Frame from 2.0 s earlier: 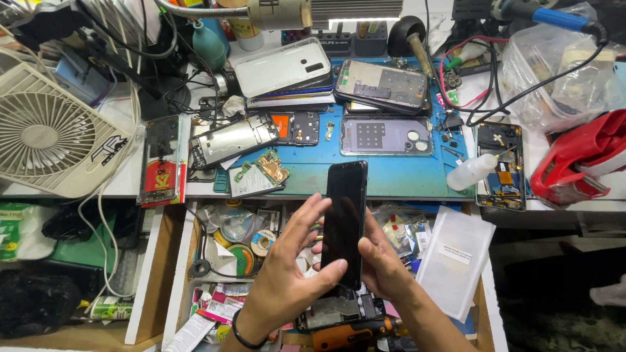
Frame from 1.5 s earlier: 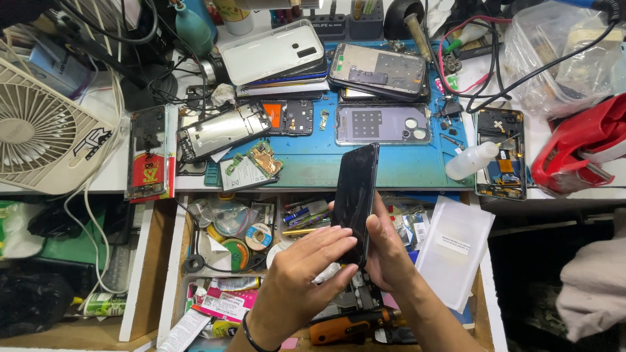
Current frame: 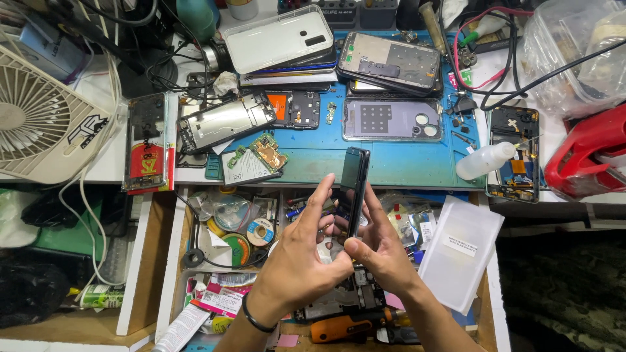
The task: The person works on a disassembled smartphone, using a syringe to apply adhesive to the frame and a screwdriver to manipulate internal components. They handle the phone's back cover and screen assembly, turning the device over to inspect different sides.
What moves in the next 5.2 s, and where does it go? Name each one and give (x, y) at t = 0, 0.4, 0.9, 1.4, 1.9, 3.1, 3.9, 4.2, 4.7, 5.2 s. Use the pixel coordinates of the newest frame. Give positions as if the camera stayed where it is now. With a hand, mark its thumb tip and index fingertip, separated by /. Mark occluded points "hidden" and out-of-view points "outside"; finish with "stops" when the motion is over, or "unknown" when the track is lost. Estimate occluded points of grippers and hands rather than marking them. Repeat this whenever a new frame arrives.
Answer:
black smartphone with loose screen: (353, 200) (355, 205) (352, 208) (348, 212) (349, 211) (350, 201) (351, 211) (352, 210) (355, 213) (368, 204)
left hand: (348, 256)/(331, 173) (348, 251)/(333, 166) (351, 223)/(328, 154) (338, 216)/(327, 158) (339, 215)/(327, 158) (355, 215)/(344, 159) (358, 227)/(343, 166) (358, 227)/(340, 164) (350, 225)/(336, 166) (344, 206)/(333, 167)
right hand: (350, 244)/(365, 183) (351, 239)/(361, 176) (348, 243)/(359, 180) (350, 237)/(349, 176) (352, 236)/(347, 177) (347, 230)/(360, 177) (359, 216)/(345, 174) (360, 213)/(349, 171) (371, 214)/(356, 179) (397, 197)/(352, 186)

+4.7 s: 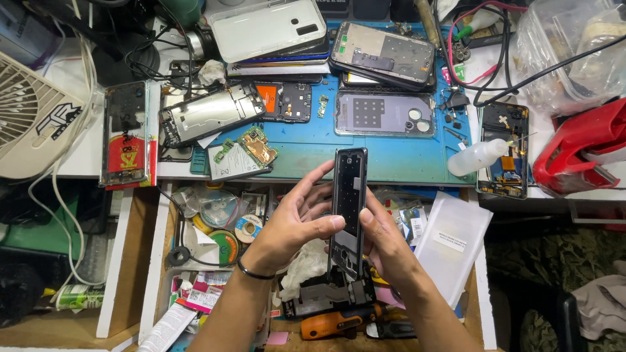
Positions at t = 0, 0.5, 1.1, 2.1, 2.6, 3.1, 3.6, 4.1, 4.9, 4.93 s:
black smartphone with loose screen: (348, 211) (362, 202) (361, 212) (356, 214) (376, 205) (371, 208) (368, 210) (369, 209) (358, 216) (358, 215)
left hand: (344, 224)/(329, 162) (338, 204)/(326, 163) (328, 197)/(286, 147) (357, 224)/(330, 162) (355, 257)/(342, 172) (344, 238)/(333, 161) (339, 248)/(327, 160) (350, 242)/(330, 159) (356, 229)/(320, 156) (356, 228)/(321, 157)
right hand: (365, 213)/(350, 176) (391, 195)/(345, 183) (396, 205)/(334, 206) (396, 209)/(346, 208) (407, 201)/(360, 192) (406, 204)/(358, 197) (404, 202)/(357, 197) (408, 204)/(360, 197) (398, 215)/(352, 215) (398, 216)/(350, 216)

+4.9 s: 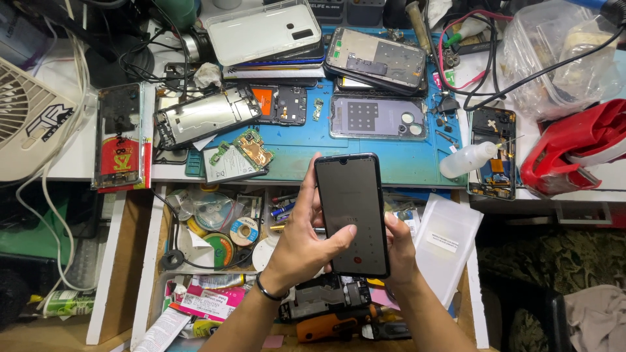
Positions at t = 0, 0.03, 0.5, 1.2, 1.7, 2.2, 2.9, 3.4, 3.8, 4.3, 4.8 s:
black smartphone with loose screen: (353, 215) (353, 215) (356, 209) (356, 196) (350, 195) (349, 199) (347, 197) (345, 196) (346, 195) (351, 195) (353, 197)
left hand: (351, 228)/(316, 157) (351, 227)/(316, 157) (353, 226)/(312, 165) (361, 237)/(344, 166) (333, 214)/(328, 165) (314, 218)/(315, 166) (315, 217)/(312, 167) (316, 217)/(310, 167) (313, 216)/(311, 165) (307, 211)/(312, 163) (304, 202)/(322, 167)
right hand: (392, 214)/(347, 214) (393, 215)/(346, 215) (392, 213)/(341, 190) (364, 211)/(353, 167) (370, 197)/(343, 179) (384, 198)/(342, 196) (393, 196)/(345, 194) (393, 195)/(345, 192) (395, 195)/(347, 190) (405, 196)/(350, 188) (399, 195)/(349, 188)

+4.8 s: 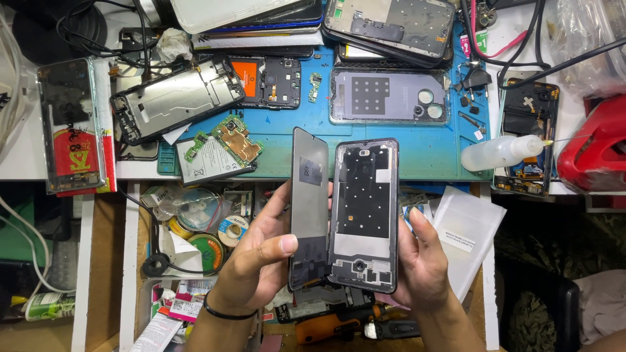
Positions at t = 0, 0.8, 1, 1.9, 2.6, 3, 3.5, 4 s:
black smartphone with loose screen: (356, 215) (357, 213) (358, 214) (363, 220) (369, 224) (362, 231) (378, 233) (394, 227)
left hand: (292, 239)/(318, 176) (301, 267)/(307, 177) (300, 280)/(306, 180) (317, 264)/(321, 181) (327, 273)/(325, 188) (319, 258)/(319, 187) (336, 243)/(339, 179) (371, 231)/(371, 170)
right hand: (413, 208)/(351, 196) (417, 211)/(352, 199) (423, 215)/(359, 202) (421, 199)/(349, 189) (420, 195)/(352, 196) (403, 198)/(345, 199) (408, 200)/(358, 193) (437, 198)/(372, 178)

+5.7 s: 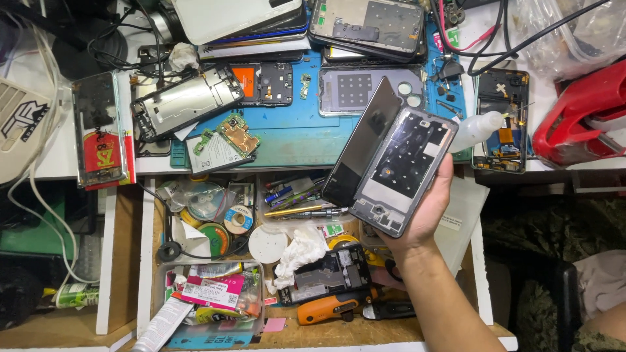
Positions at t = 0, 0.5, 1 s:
right hand: (447, 158)/(413, 135) (438, 157)/(405, 137) (437, 159)/(394, 139)

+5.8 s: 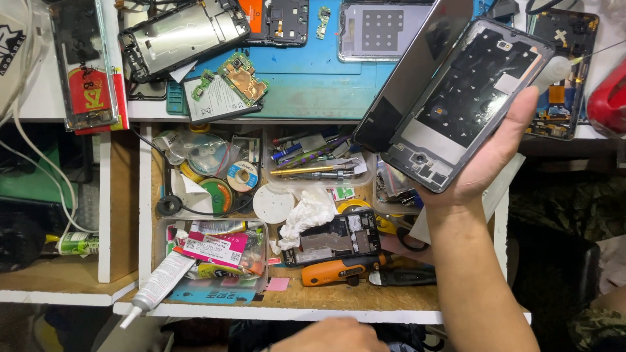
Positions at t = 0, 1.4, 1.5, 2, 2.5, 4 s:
black smartphone with loose screen: (455, 100) (482, 97) (475, 97) (443, 104) (425, 114) (421, 112)
orange and black rotary tool: (340, 270) (312, 276) (289, 284) (260, 282) (313, 266) (325, 273)
left hand: outside (292, 290)/(281, 273) (276, 299)/(274, 277) (255, 335)/(277, 266) (333, 328)/(301, 225) (325, 287)/(329, 246)
right hand: (533, 93)/(475, 41) (563, 94)/(506, 42) (556, 94)/(495, 43) (515, 100)/(467, 54) (493, 109)/(450, 67) (473, 120)/(443, 83)

